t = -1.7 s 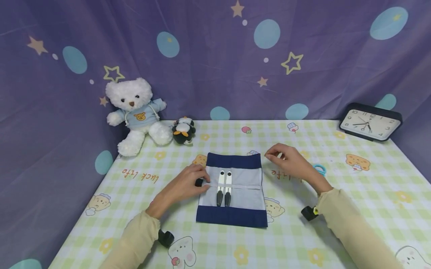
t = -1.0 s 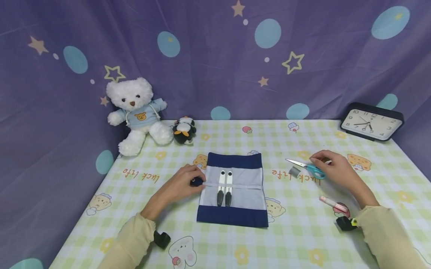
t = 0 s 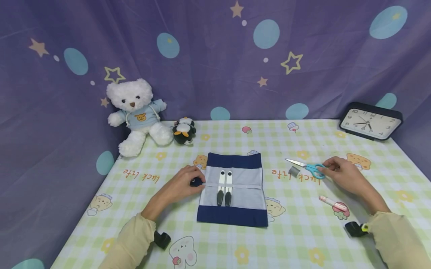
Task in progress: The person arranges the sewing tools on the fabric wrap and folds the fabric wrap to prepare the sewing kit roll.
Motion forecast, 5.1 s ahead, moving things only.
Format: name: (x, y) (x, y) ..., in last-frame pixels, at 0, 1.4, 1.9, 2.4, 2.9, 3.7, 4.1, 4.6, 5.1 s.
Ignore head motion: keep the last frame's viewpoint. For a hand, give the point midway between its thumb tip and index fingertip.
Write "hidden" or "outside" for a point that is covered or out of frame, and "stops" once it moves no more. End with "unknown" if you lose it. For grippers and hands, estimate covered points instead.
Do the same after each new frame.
blue-handled scissors: (308, 167) (308, 164) (309, 161) (301, 154) (277, 160) (254, 168) (247, 170) (243, 175) (241, 182)
right hand: (315, 166) (319, 160) (320, 154) (310, 147) (284, 150) (254, 154) (243, 156) (236, 161) (231, 166)

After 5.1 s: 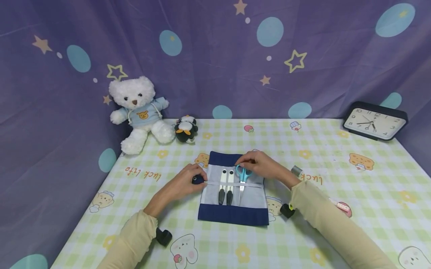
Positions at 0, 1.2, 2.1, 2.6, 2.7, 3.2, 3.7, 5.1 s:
left hand: (202, 184) (202, 183) (202, 184) (207, 180) (210, 180) (233, 183) (245, 187) (245, 187)
right hand: (233, 165) (231, 170) (272, 161) (292, 166) (293, 167) (293, 170) stops

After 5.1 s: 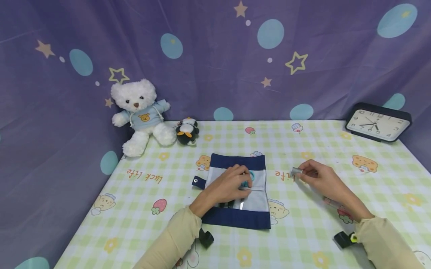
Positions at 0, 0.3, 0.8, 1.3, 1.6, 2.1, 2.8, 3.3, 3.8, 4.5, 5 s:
gray thread spool: (296, 173) (290, 173) (274, 176) (262, 180) (261, 181) (259, 181) (258, 182) (257, 183) (257, 184) (257, 187) (257, 189)
right hand: (293, 172) (287, 173) (271, 175) (257, 177) (255, 178) (252, 179) (252, 180) (252, 180) (253, 182) (252, 184) (253, 186)

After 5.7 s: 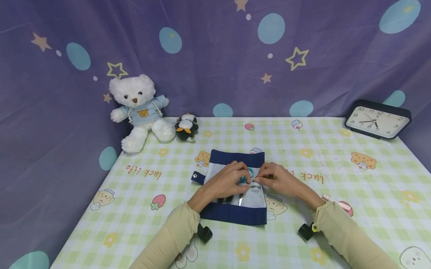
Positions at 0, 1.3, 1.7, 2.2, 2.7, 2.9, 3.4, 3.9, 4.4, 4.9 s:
pink and white seam ripper: (337, 203) (337, 203) (337, 203) (337, 203) (335, 202) (336, 202) (329, 196) (311, 183) (286, 170) (249, 167)
left hand: (245, 186) (217, 181) (209, 181) (207, 182) (206, 183) (206, 183) (205, 183) stops
right hand: (251, 183) (292, 175) (314, 182) (334, 197) (339, 207) (340, 205) (333, 196) (316, 180) (290, 168) (252, 162)

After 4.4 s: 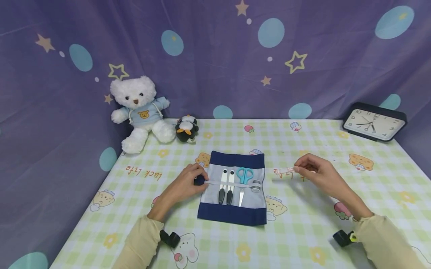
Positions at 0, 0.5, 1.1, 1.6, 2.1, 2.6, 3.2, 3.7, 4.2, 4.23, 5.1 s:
pink and white seam ripper: (286, 170) (250, 167) (227, 169) (218, 173) (215, 173) (215, 173) (213, 173) (212, 174) (211, 175) (211, 175) (210, 180)
right hand: (290, 168) (252, 163) (227, 163) (217, 166) (214, 166) (212, 165) (209, 165) (207, 167) (207, 167) (207, 167) (206, 172)

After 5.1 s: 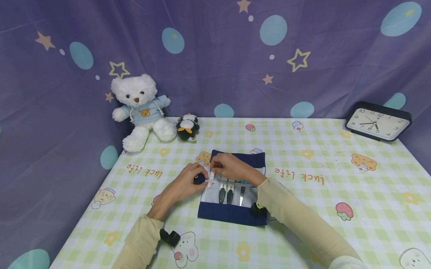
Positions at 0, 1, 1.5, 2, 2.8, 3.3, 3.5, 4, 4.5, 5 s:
blue-handled scissors: (243, 187) (243, 187) (243, 187) (243, 187) (247, 182) (251, 180) (252, 181) stops
gray thread spool: (256, 187) (256, 187) (256, 187) (256, 187) (257, 189) (257, 190) (255, 191) (249, 193) (245, 193) (245, 193)
pink and white seam ripper: (211, 179) (211, 182) (211, 182) (211, 182) (215, 172) (225, 161) (230, 158) (241, 156) stops
navy and gray fabric wrap: (235, 187) (235, 187) (235, 187) (234, 187) (237, 183) (242, 176) (244, 176) stops
left hand: (204, 182) (202, 179) (196, 180) (190, 212) (192, 196) (197, 174) (201, 166) (208, 154) (212, 151) (218, 175)
right hand: (206, 171) (213, 165) (231, 157) (253, 153) (266, 159) (277, 170) (280, 178) (279, 193) (275, 200) (273, 201)

